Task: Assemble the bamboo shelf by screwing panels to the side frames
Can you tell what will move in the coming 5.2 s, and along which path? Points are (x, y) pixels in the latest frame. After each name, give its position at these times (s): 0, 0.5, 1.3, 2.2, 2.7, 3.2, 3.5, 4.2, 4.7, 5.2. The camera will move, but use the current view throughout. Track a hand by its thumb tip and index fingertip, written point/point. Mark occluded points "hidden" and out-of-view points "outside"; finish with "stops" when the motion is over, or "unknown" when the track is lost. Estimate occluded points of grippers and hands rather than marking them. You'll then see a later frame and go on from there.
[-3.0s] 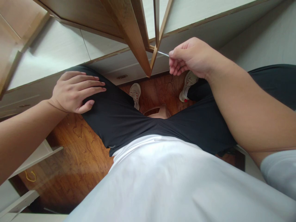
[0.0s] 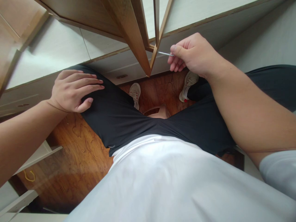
silver hex key: (165, 54) (164, 52) (161, 50) (161, 50) (160, 54) (159, 53) (159, 52) (160, 51) stops
right hand: (168, 50)/(171, 64) (168, 55)/(170, 63) (166, 49)/(166, 60) (168, 51)/(168, 64) (165, 58)/(165, 66) (163, 58)/(165, 67) (164, 56)/(166, 69) (164, 52)/(165, 67) (166, 51)/(167, 66) (165, 45)/(170, 63)

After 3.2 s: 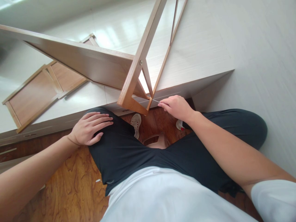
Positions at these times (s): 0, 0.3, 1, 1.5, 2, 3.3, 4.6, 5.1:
right hand: (159, 104)/(161, 109) (160, 103)/(162, 110) (160, 102)/(161, 109) (161, 101)/(163, 109) (160, 98)/(164, 107) (162, 99)/(167, 103) (161, 100)/(165, 105) (161, 100)/(165, 105)

